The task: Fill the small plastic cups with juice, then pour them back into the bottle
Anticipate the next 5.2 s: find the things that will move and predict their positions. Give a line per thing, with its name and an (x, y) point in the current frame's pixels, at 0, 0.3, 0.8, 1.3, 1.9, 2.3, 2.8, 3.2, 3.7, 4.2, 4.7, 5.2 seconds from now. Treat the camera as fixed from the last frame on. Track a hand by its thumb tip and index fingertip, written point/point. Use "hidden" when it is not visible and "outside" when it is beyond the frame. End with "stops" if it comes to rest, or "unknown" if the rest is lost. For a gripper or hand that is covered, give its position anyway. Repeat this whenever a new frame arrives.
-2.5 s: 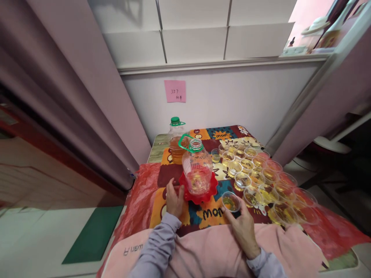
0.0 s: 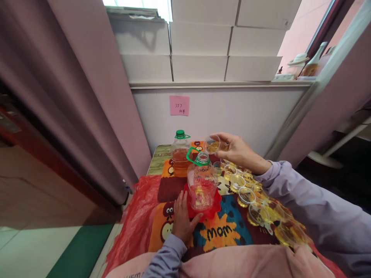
small clear plastic cup: (213, 145) (213, 145) (212, 145) (212, 144) (210, 145) (210, 145) (209, 145) (207, 146) (204, 147) (214, 150) (225, 153) (237, 157)
right hand: (217, 154)/(208, 140) (217, 155)/(208, 139) (218, 153)/(207, 138) (218, 152)/(206, 138) (219, 152)/(206, 137) (218, 151)/(204, 138) (217, 151)/(202, 137) (215, 149)/(199, 139) (208, 147)/(192, 145) (208, 147)/(191, 146) (208, 147)/(191, 146) (230, 169)/(231, 149)

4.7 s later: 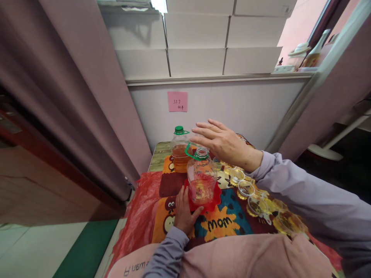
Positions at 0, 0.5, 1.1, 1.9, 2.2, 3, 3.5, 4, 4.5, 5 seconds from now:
small clear plastic cup: (222, 148) (234, 152) (225, 230) (215, 230) stops
small clear plastic cup: (286, 224) (286, 224) (286, 224) (286, 224) (286, 224) (292, 220) (304, 216) (277, 202) (272, 201) (271, 201)
left hand: (199, 205)/(188, 188) (198, 204)/(187, 186) (236, 252)/(218, 216) (226, 235)/(215, 220) stops
right hand: (206, 142)/(189, 142) (227, 163)/(229, 144) (223, 239)/(225, 221) (288, 233)/(305, 229) (294, 230)/(314, 224) (283, 220)/(290, 211) (292, 216)/(303, 201) (275, 209)/(276, 193) (278, 208)/(271, 189) (279, 206)/(264, 189)

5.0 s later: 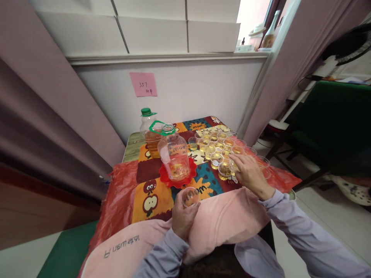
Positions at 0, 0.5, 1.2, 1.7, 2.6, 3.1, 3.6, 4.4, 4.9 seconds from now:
small clear plastic cup: (233, 165) (231, 164) (192, 198) (191, 198) hidden hidden hidden hidden hidden
small clear plastic cup: (225, 170) (225, 170) (225, 170) (225, 170) (226, 174) (214, 143) (184, 115) (177, 120) (178, 119)
left hand: (198, 201)/(189, 191) (198, 201)/(189, 191) (199, 204)/(190, 191) (199, 204)/(189, 192) (197, 203)/(187, 192) (194, 205)/(183, 194) stops
right hand: (239, 168)/(228, 157) (231, 168)/(221, 159) (191, 212)/(195, 184) (197, 203)/(199, 178) (223, 177)/(226, 167) (206, 152)/(212, 136) (177, 122)/(181, 107) (178, 129)/(169, 112) (179, 127)/(168, 109)

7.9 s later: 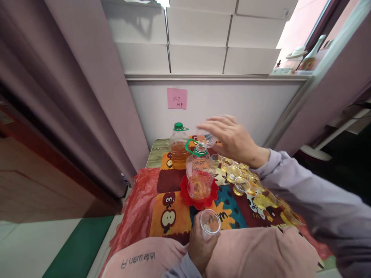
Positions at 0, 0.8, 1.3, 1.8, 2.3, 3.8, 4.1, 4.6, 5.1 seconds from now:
small clear plastic cup: (208, 137) (213, 215) (208, 220) hidden hidden hidden hidden hidden hidden
small clear plastic cup: hidden (301, 213) (301, 213) (300, 217) (297, 206) (279, 193) (279, 192) (219, 216) (211, 218)
right hand: (212, 143)/(197, 132) (210, 226)/(211, 200) (245, 213)/(260, 192) (284, 210)/(299, 213) (286, 205)/(296, 201) (284, 200)/(273, 185) (279, 194)/(273, 182) (215, 226)/(220, 205) (230, 238)/(233, 205)

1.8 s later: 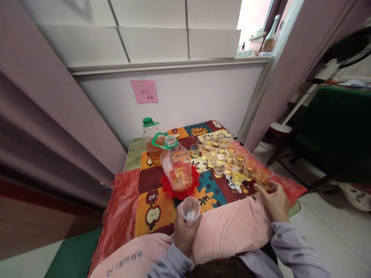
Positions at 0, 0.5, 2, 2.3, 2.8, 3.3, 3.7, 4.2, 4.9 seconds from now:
small clear plastic cup: (267, 185) (262, 177) (248, 170) (247, 169) (193, 204) (192, 207) hidden hidden hidden
small clear plastic cup: (239, 177) (239, 177) (239, 177) (239, 177) (239, 177) (239, 177) (239, 177) (239, 176) (210, 145)
right hand: (255, 183)/(267, 183) (254, 179)/(263, 174) (253, 174)/(244, 164) (248, 171)/(243, 161) (194, 214)/(195, 193) (206, 220)/(208, 190) (235, 182)/(250, 179) (232, 175)/(243, 175) (212, 152)/(216, 141)

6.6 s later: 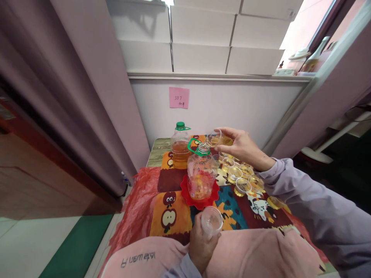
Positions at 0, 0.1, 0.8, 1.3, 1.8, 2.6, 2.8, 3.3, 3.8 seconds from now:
small clear plastic cup: (211, 223) (211, 223) (211, 222) (211, 222) (211, 222) (210, 222) (208, 220) (202, 218) (192, 216)
small clear plastic cup: (216, 139) (216, 139) (217, 138) (214, 137) (211, 137) (242, 153) (231, 203) (213, 214) (198, 211)
left hand: (216, 234)/(207, 215) (216, 234)/(207, 215) (216, 233)/(207, 215) (216, 234)/(207, 215) (216, 233)/(208, 215) (216, 230)/(205, 215) (215, 225)/(204, 212) (212, 224)/(198, 208) (203, 219)/(189, 209)
right hand: (215, 148)/(213, 132) (215, 148)/(213, 131) (214, 146)/(210, 130) (218, 143)/(207, 129) (217, 142)/(202, 130) (230, 160)/(237, 139) (220, 211)/(225, 187) (207, 238)/(211, 198) unknown

